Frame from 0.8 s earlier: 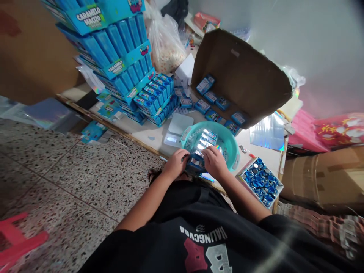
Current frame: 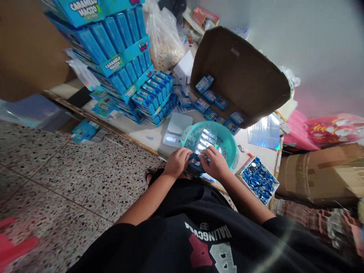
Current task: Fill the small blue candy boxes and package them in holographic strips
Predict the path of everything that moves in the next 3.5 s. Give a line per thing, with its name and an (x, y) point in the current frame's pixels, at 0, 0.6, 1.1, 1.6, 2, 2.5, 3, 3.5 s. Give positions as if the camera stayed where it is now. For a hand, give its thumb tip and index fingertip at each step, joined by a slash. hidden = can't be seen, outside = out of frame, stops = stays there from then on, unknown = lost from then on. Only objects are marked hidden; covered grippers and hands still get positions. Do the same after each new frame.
row of blue candy boxes in a clear sleeve: (202, 149) (202, 146) (203, 146) (204, 144) (207, 143) (203, 146) stops
left hand: (190, 153)/(192, 153) (192, 151)/(193, 150) (197, 151)/(193, 150) (199, 148)/(196, 145) (197, 147)/(199, 146) (192, 151)/(192, 150) (180, 148)/(180, 147) (190, 146)/(188, 145)
right hand: (200, 155)/(199, 155) (201, 151)/(198, 152) (201, 150)/(198, 152) (203, 151)/(198, 151) (202, 154)/(199, 148) (199, 155)/(205, 149) (202, 157)/(199, 160) (203, 156)/(200, 159)

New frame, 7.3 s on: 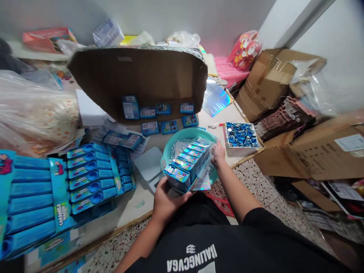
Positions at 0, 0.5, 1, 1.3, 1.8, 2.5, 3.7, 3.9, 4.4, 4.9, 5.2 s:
row of blue candy boxes in a clear sleeve: (188, 163) (185, 171) (187, 166) (186, 168) (189, 169) (185, 173) (185, 169) stops
crumpled silver sticker scrap: hidden hidden hidden hidden hidden hidden hidden hidden hidden (174, 182) (134, 205)
left hand: (190, 192)/(178, 177) (183, 199)/(173, 181) (185, 192)/(175, 174) (182, 195)/(173, 178) (177, 171)/(174, 172) (177, 172)/(178, 171) (179, 168)/(178, 168) (176, 168)/(176, 169) (181, 165)/(180, 169) (174, 183)/(173, 180) (126, 203)/(124, 211)
right hand: (220, 138)/(214, 145) (207, 135)/(205, 144) (207, 131)/(205, 135) (210, 131)/(209, 134) (203, 143)/(202, 138) (182, 166)/(178, 162) (190, 146)/(189, 149) stops

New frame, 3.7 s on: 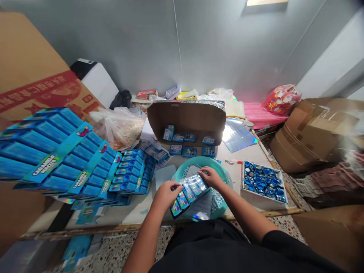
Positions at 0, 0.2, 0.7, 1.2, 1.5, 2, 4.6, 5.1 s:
row of blue candy boxes in a clear sleeve: (189, 193) (188, 193) (188, 194) (189, 193) (189, 194) (190, 193) hidden (196, 189)
crumpled silver sticker scrap: hidden hidden hidden (171, 195) (141, 206) (141, 216) hidden hidden
left hand: (182, 187)/(181, 187) (179, 186)/(180, 188) (184, 185)/(182, 189) (171, 195)/(171, 193) (136, 200)/(133, 207) (141, 218)/(139, 221) unknown

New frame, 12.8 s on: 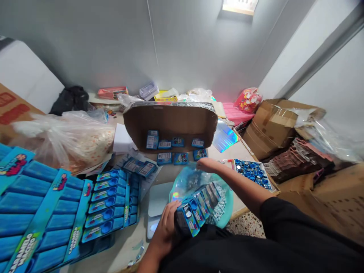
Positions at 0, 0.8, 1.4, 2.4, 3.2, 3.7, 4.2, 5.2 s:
row of blue candy boxes in a clear sleeve: (199, 208) (198, 202) (197, 198) (197, 198) (197, 198) (197, 198) (197, 198) (194, 196)
holographic sticker sheet: (188, 186) (209, 172) (216, 210) (199, 210) (240, 175) (252, 170) (255, 176) (260, 177)
narrow holographic sticker strip: hidden hidden hidden hidden (180, 229) (172, 222) (184, 227) (169, 191)
left hand: (178, 223)/(180, 205) (192, 205)/(194, 200) (203, 245)/(211, 255) (205, 231)/(214, 220) (177, 231)/(167, 225) (167, 226)/(156, 216) (181, 227)/(170, 224) (166, 191)/(163, 190)
right hand: (198, 167)/(200, 169) (230, 191)/(225, 190) (229, 214)/(233, 204) (215, 213)/(209, 219) (250, 170)/(244, 165) (268, 165)/(267, 166) (270, 168)/(270, 168) (220, 192)/(210, 174)

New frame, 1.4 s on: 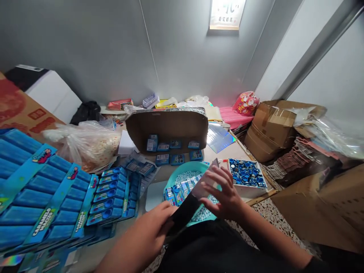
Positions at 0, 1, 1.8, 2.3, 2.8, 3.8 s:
holographic sticker sheet: (196, 197) (179, 195) (224, 169) (243, 166) (248, 173) (247, 172)
narrow holographic sticker strip: hidden hidden (162, 211) (159, 208) (168, 212) (160, 185)
left hand: (174, 218)/(182, 227) (180, 209)/(187, 199) (158, 211)/(151, 208) (152, 209)/(146, 204) (163, 209)/(156, 210) (156, 183)/(155, 184)
right hand: (202, 197)/(200, 184) (188, 194)/(183, 199) (232, 163)/(228, 160) (256, 161)/(255, 162) (261, 165)/(262, 165) (212, 189)/(203, 172)

